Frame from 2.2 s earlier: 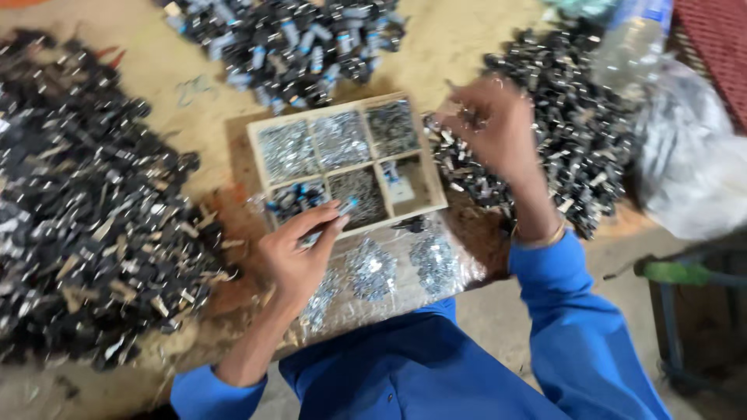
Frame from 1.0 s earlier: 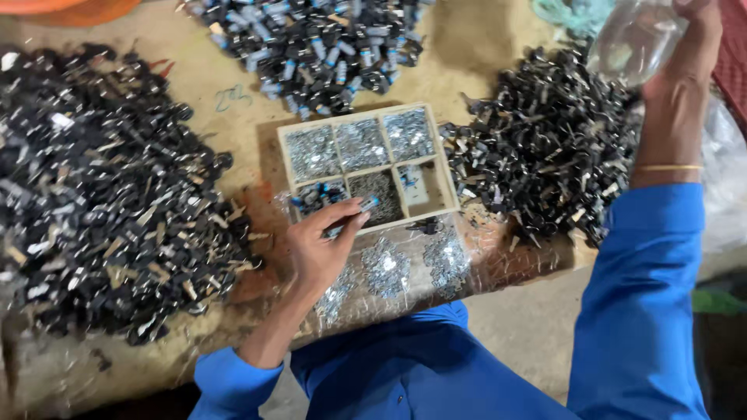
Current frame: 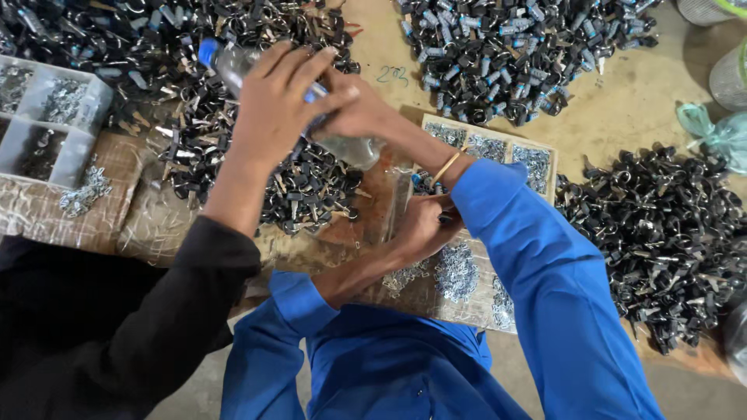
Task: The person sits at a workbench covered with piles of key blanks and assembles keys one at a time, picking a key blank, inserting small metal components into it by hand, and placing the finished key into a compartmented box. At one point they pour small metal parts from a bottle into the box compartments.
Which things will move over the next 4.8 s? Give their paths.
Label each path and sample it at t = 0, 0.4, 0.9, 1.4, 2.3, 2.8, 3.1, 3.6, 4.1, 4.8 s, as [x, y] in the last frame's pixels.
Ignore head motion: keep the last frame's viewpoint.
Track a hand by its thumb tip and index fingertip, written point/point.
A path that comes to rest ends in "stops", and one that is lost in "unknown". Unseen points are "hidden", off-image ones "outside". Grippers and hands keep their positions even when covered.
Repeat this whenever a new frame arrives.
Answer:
clear plastic water bottle with blue cap: [298, 105] [190, 191] stops
lock cylinder with blue cap: [447, 217] [479, 211] [471, 213] [464, 215] [458, 221] stops
left hand: [473, 213]/[476, 205] [473, 218]/[474, 207] [460, 222]/[461, 210] [454, 224]/[455, 213] [452, 228]/[453, 216] stops
right hand: [282, 140]/[277, 47] [402, 117]/[412, 105] [479, 220]/[484, 212] [478, 209]/[480, 203] [467, 227]/[469, 216] [464, 225]/[459, 219] [464, 223]/[458, 215] [471, 223]/[473, 213] [476, 221]/[476, 213] [475, 228]/[472, 216]

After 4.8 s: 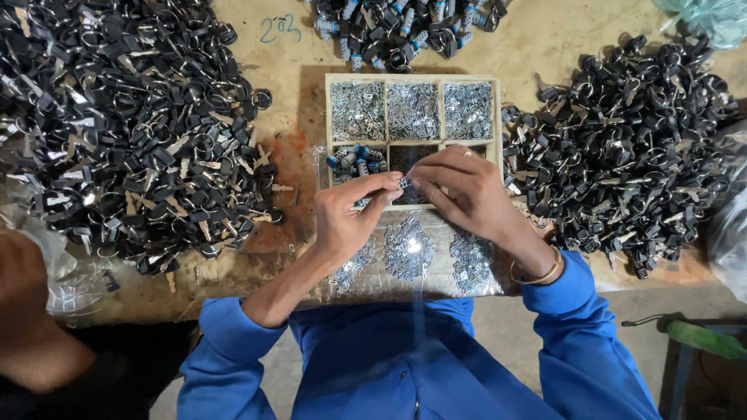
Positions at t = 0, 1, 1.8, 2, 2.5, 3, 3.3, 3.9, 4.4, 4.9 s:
lock cylinder with blue cap: [404, 182] [408, 182] [394, 191] [384, 235] [389, 306] [393, 300] [397, 299] [368, 295] [384, 296] [393, 293]
left hand: [392, 191]/[394, 178] [392, 191]/[395, 177] [387, 200]/[381, 186] [375, 244]/[373, 227] [384, 316]/[380, 301] [390, 312]/[385, 297] [390, 311]/[388, 295] [365, 307]/[358, 297] [380, 307]/[374, 294] [385, 308]/[382, 295]
right hand: [422, 187]/[414, 176] [427, 186]/[411, 167] [469, 240]/[468, 228] [456, 278]/[464, 269] [439, 312]/[450, 288] [437, 316]/[432, 308] [414, 305]/[419, 299] [388, 298]/[384, 273] [406, 315]/[397, 302] [400, 302]/[407, 290]

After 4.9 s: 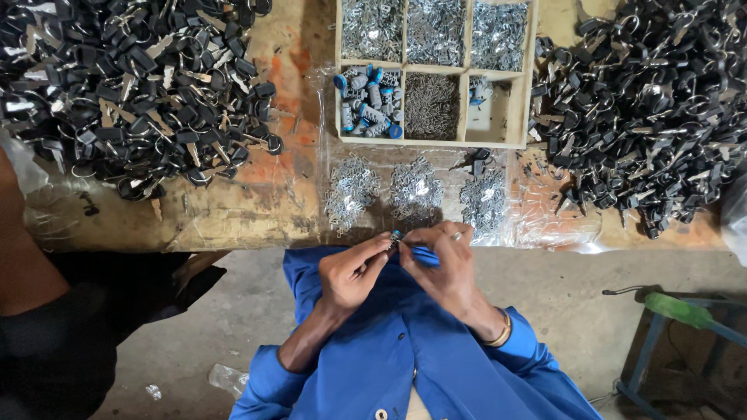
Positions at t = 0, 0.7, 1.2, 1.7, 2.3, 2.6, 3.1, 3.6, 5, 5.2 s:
lock cylinder with blue cap: [393, 239] [370, 238] [367, 237] [377, 239] [347, 239] [350, 242] [361, 243] [361, 243] [382, 247] [383, 250]
left hand: [384, 253]/[382, 240] [367, 252]/[360, 238] [362, 251]/[355, 235] [373, 252]/[368, 237] [346, 251]/[335, 238] [348, 253]/[337, 240] [358, 255]/[348, 242] [359, 254]/[349, 242] [379, 262]/[371, 246] [380, 263]/[373, 247]
right hand: [401, 247]/[411, 234] [396, 231]/[397, 207] [380, 239]/[382, 212] [401, 248]/[400, 238] [386, 247]/[377, 229] [367, 256]/[359, 230] [409, 161]/[413, 157] [397, 161]/[402, 152] [400, 251]/[394, 245] [396, 251]/[388, 246]

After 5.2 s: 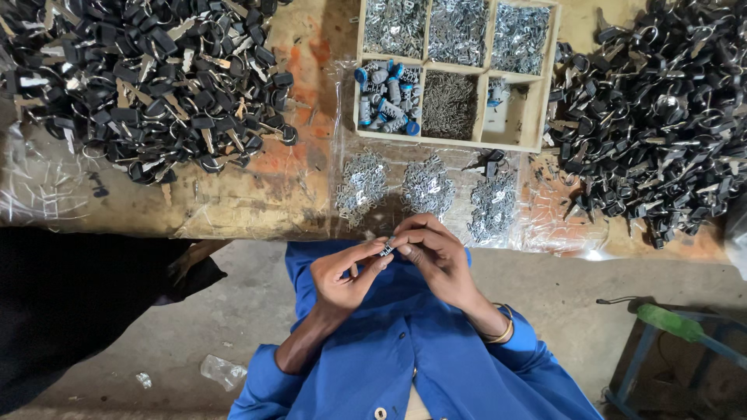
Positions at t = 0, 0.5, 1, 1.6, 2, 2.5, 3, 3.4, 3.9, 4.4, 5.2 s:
lock cylinder with blue cap: [388, 247] [389, 248] [370, 242] [366, 244] [374, 242] [398, 238] [401, 239] [381, 240] [396, 239] [401, 238] [374, 235]
left hand: [384, 260]/[378, 244] [386, 260]/[379, 245] [367, 255]/[359, 241] [364, 255]/[357, 242] [370, 255]/[364, 241] [391, 252]/[388, 236] [392, 250]/[390, 235] [376, 251]/[372, 239] [390, 252]/[386, 237] [390, 251]/[389, 235] [369, 248]/[365, 235]
right hand: [401, 249]/[394, 243] [399, 252]/[395, 245] [406, 254]/[396, 238] [433, 192]/[433, 175] [414, 262]/[404, 246] [420, 246]/[421, 233] [411, 249]/[422, 229] [396, 245]/[405, 219] [414, 251]/[411, 240] [411, 248]/[417, 229] [388, 252]/[401, 214]

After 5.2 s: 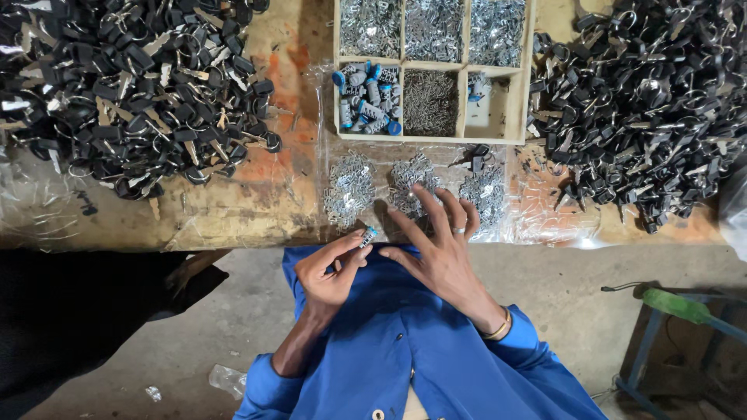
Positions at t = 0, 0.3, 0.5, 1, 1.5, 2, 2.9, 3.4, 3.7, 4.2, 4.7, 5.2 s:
lock cylinder with blue cap: [368, 237] [368, 236] [372, 237] [382, 238] [388, 238] [391, 242] [390, 242] [394, 238] [397, 239] stops
left hand: [363, 250]/[358, 237] [364, 250]/[358, 238] [367, 252]/[361, 238] [378, 252]/[372, 236] [375, 253]/[376, 239] [385, 254]/[381, 241] [384, 256]/[379, 238] [385, 251]/[382, 236] [387, 253]/[389, 241] [393, 250]/[388, 234] [394, 248]/[390, 235] [392, 253]/[393, 240]
right hand: [382, 253]/[392, 215] [384, 254]/[392, 223] [390, 259]/[394, 229] [401, 252]/[404, 244] [392, 252]/[402, 239] [454, 239]/[469, 226] [446, 254]/[447, 251] [403, 255]/[410, 245] [400, 259]/[409, 249] [436, 254]/[440, 238] [430, 256]/[425, 246] [409, 251]/[417, 239]

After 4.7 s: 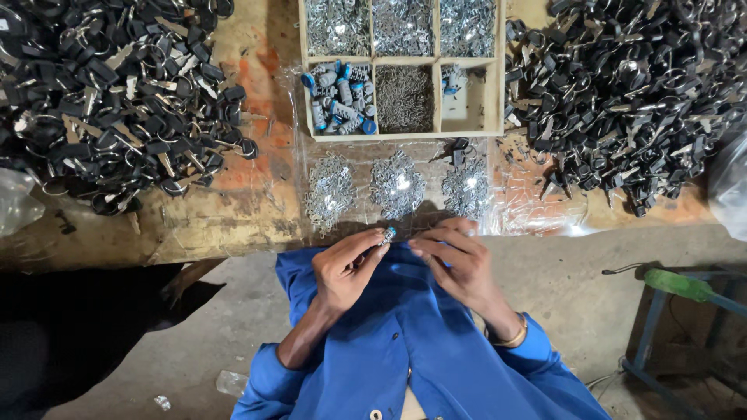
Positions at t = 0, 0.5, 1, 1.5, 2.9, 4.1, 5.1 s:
left hand: [383, 246]/[378, 233] [382, 251]/[382, 239] [387, 260]/[389, 250] [387, 249]/[384, 238] [397, 238]/[385, 230] [400, 168]/[399, 152] [450, 84]/[452, 87]
right hand: [419, 253]/[413, 243] [397, 249]/[404, 236] [397, 260]/[402, 241] [453, 163]/[456, 150] [473, 205]/[438, 192] [564, 101]/[572, 92] [540, 148]/[559, 170]

